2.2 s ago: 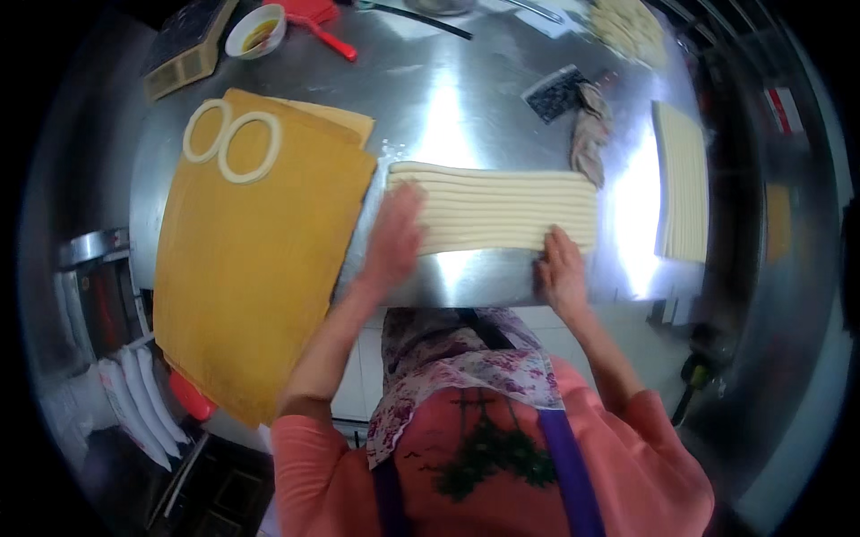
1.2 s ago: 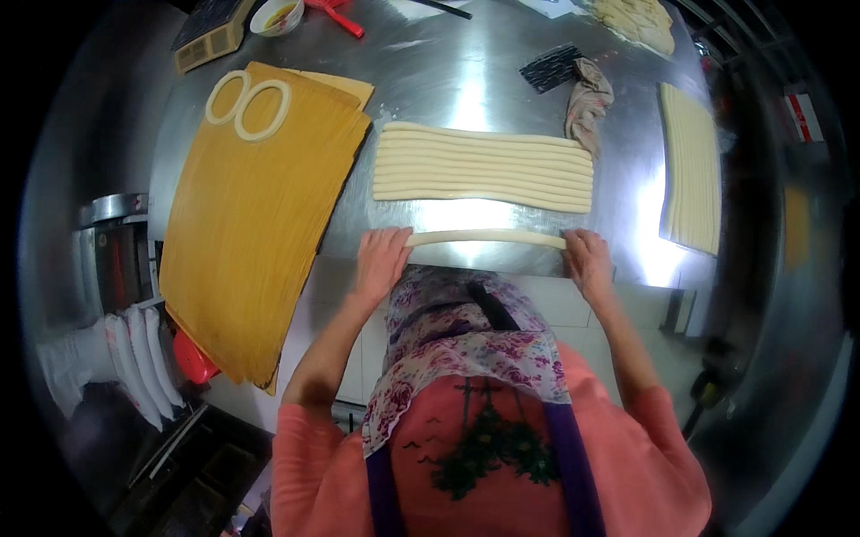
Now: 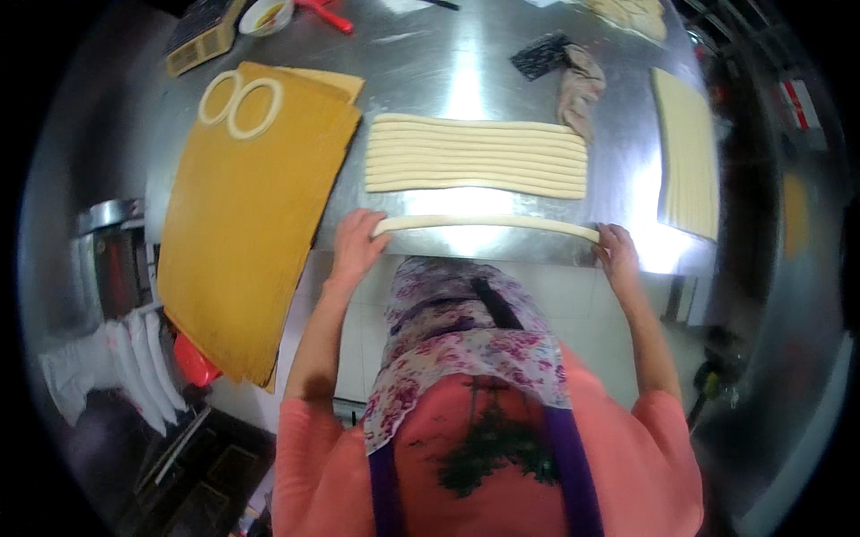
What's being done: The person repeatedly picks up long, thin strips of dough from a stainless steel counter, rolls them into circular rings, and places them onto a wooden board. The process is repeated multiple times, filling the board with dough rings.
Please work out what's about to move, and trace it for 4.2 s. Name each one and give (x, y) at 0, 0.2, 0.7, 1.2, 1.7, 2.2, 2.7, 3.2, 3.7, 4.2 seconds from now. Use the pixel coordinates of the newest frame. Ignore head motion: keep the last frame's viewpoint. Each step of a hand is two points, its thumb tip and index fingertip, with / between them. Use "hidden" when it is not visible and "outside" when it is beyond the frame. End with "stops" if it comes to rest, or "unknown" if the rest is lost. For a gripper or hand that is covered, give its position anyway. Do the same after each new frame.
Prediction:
long pale dough strip: (486, 220) (475, 219) (303, 134) (294, 109) (287, 108) stops
left hand: (387, 234)/(381, 221) (388, 235)/(385, 222) (255, 198)/(248, 200) (306, 180)/(296, 182) (331, 172)/(327, 161) (341, 162)/(336, 152) (330, 155)/(327, 148) (345, 153)/(336, 147) (353, 144)/(340, 139) (340, 156)/(334, 150)
right hand: (600, 246)/(600, 227) (582, 241)/(579, 225) (417, 95)/(409, 85) (352, 107)/(352, 94) (354, 133)/(339, 133) (322, 104)/(311, 91) (340, 150)/(340, 139) (354, 137)/(340, 131) (356, 131)/(344, 128) (347, 135)/(339, 131)

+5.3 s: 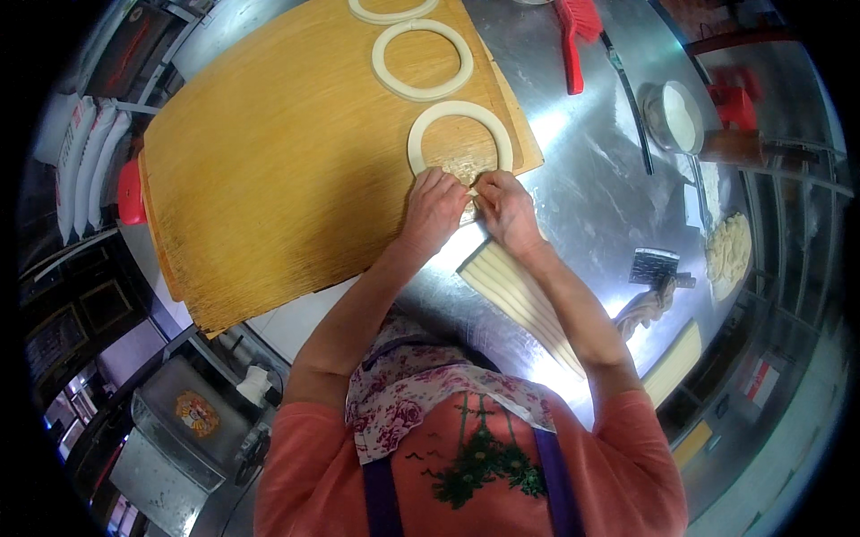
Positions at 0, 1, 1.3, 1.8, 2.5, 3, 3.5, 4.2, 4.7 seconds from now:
long pale dough strip: (458, 107) (456, 108) (457, 108) (459, 108) (458, 107) (457, 108) (471, 95) (459, 208) (454, 213)
left hand: (466, 198)/(464, 192) (460, 207)/(459, 197) (464, 201)/(462, 193) (466, 203)/(464, 198) (455, 204)/(470, 175) (455, 207)/(455, 176) (414, 149)/(408, 133) (456, 129)/(452, 111) (453, 128)/(451, 106)
right hand: (481, 200)/(478, 192) (491, 207)/(487, 195) (484, 198)/(483, 188) (482, 206)/(478, 195) (476, 215)/(477, 203) (500, 156)/(514, 137) (518, 138)/(522, 123) (501, 165)/(504, 135) (461, 207)/(470, 172)

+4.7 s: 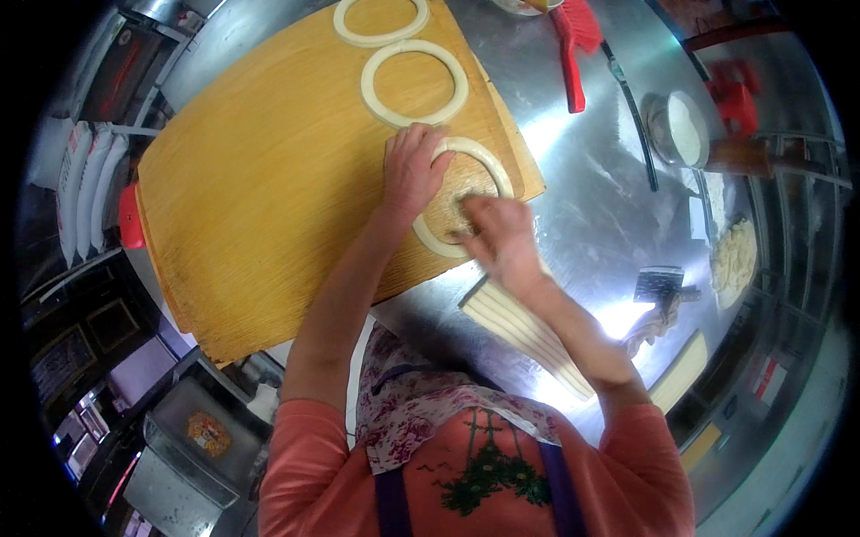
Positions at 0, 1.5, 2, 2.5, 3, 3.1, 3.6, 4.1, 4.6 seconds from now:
long pale dough strip: (454, 251) (461, 247) (436, 235) stops
long pale dough strip: (521, 353) (521, 353) (537, 349) (538, 361) (524, 380) (518, 377) (513, 365) (522, 366) (523, 369)
left hand: (451, 155)/(448, 132) (432, 205)/(431, 171) (500, 353)/(522, 331) (486, 352)/(505, 339) (463, 336)/(473, 328) (454, 335)/(465, 325) (436, 321)/(441, 310) (436, 315)/(439, 304) (461, 330)/(462, 320)
right hand: (462, 241)/(469, 205) (516, 218)/(538, 182) (557, 381)/(575, 363) (537, 395)/(552, 381) (555, 401)/(565, 394) (549, 400)/(563, 390) (460, 336)/(462, 318) (562, 402)/(569, 393) (565, 410)/(570, 398)

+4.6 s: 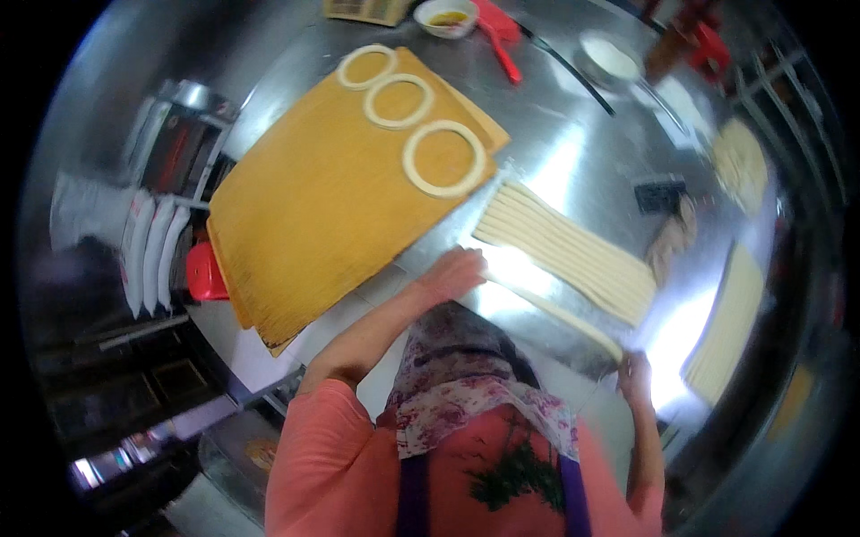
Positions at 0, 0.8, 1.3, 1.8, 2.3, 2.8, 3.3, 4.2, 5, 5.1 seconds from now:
long pale dough strip: (551, 309) (293, 90) stops
left hand: (481, 281)/(479, 272) (294, 147)/(285, 149) (293, 137)/(290, 129) (309, 120)/(301, 111) (309, 126)/(303, 113) (317, 128)/(317, 121) (331, 130)/(326, 122) stops
right hand: (621, 365)/(623, 350) (346, 93)/(350, 88) (348, 105)/(339, 100) (335, 102)/(330, 95) (334, 109)/(326, 104) (325, 125)/(326, 118) (339, 121)/(332, 115) stops

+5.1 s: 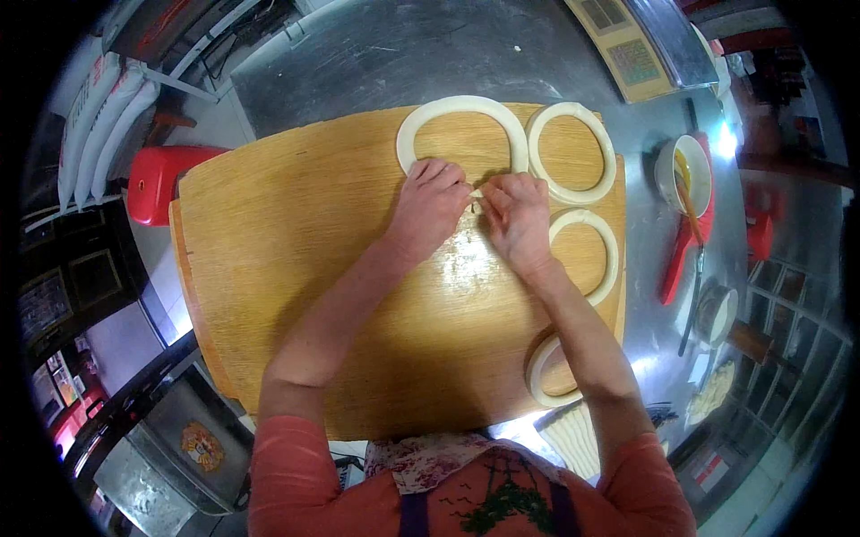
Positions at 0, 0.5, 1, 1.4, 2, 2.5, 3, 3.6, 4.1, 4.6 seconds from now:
long pale dough strip: (464, 103) (463, 105) (463, 106) (463, 106) (464, 106) (463, 106) (464, 107) (464, 105) (489, 183) (469, 228)
left hand: (470, 203)/(469, 194) (454, 207)/(465, 188) (459, 217)/(463, 199) (465, 205)/(463, 196) (463, 207)/(463, 200) (446, 205)/(470, 169) (471, 207)/(477, 182) (422, 146)/(405, 116) (403, 174)/(409, 150) (464, 133)/(462, 104)
right hand: (483, 205)/(481, 191) (471, 207)/(476, 193) (490, 224)/(491, 205) (487, 205)/(488, 194) (481, 212)/(481, 197) (470, 213)/(473, 201) (489, 222)/(490, 208) (505, 131)/(515, 119) (549, 175)/(548, 146) (495, 143)/(500, 117)

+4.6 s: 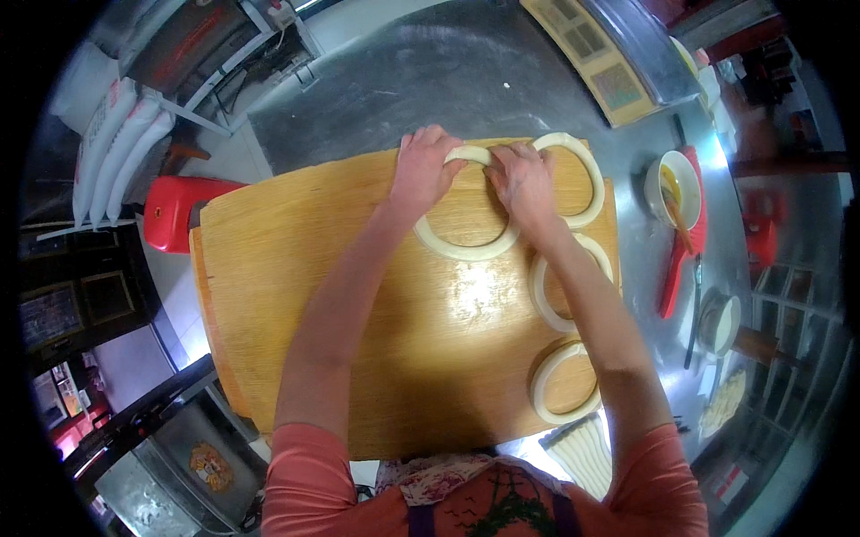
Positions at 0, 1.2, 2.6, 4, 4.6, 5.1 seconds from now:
long pale dough strip: (468, 254) (467, 242) (463, 258) (486, 341) stops
long pale dough strip: hidden hidden (571, 475) (577, 485) (551, 494) (552, 491)
left hand: (462, 168)/(460, 141) (440, 176)/(435, 146) (476, 277)/(484, 253) (530, 448)/(541, 440) (506, 452)/(519, 446) (507, 450)/(512, 447)
right hand: (491, 176)/(495, 152) (505, 198)/(528, 153) (586, 323)/(590, 300) (576, 493)/(582, 488) (511, 459)/(526, 450) (529, 462)/(532, 458)

